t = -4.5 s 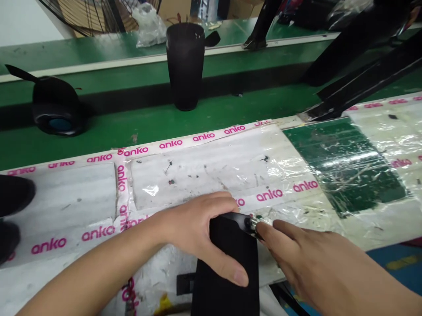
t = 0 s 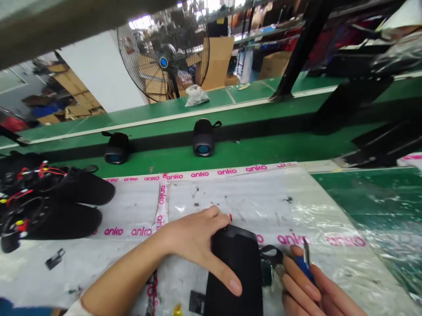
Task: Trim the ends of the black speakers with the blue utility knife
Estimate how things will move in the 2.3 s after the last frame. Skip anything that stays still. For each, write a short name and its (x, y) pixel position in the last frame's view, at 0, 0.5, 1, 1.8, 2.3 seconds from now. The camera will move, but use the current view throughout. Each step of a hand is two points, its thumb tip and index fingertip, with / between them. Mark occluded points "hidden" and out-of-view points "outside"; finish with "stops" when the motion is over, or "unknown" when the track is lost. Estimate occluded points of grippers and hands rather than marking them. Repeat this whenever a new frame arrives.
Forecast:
black fabric-covered speaker: (235, 275) (246, 279) (244, 293) (242, 290) (243, 302)
left hand: (243, 300)/(226, 238) (277, 312)/(244, 239) (274, 312)/(244, 250) (279, 310)/(244, 251) outside/(240, 253)

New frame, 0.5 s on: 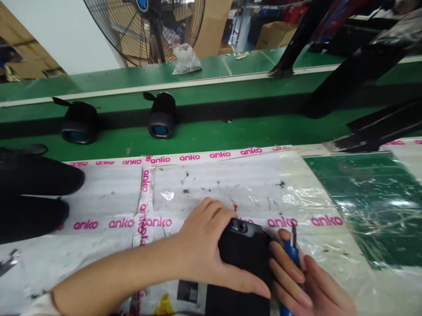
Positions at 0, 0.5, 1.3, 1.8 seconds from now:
black fabric-covered speaker: (240, 272) (239, 290) (237, 287) (238, 298)
left hand: (274, 306)/(238, 228) (274, 313)/(238, 242) (281, 312)/(238, 242) (276, 315)/(235, 245)

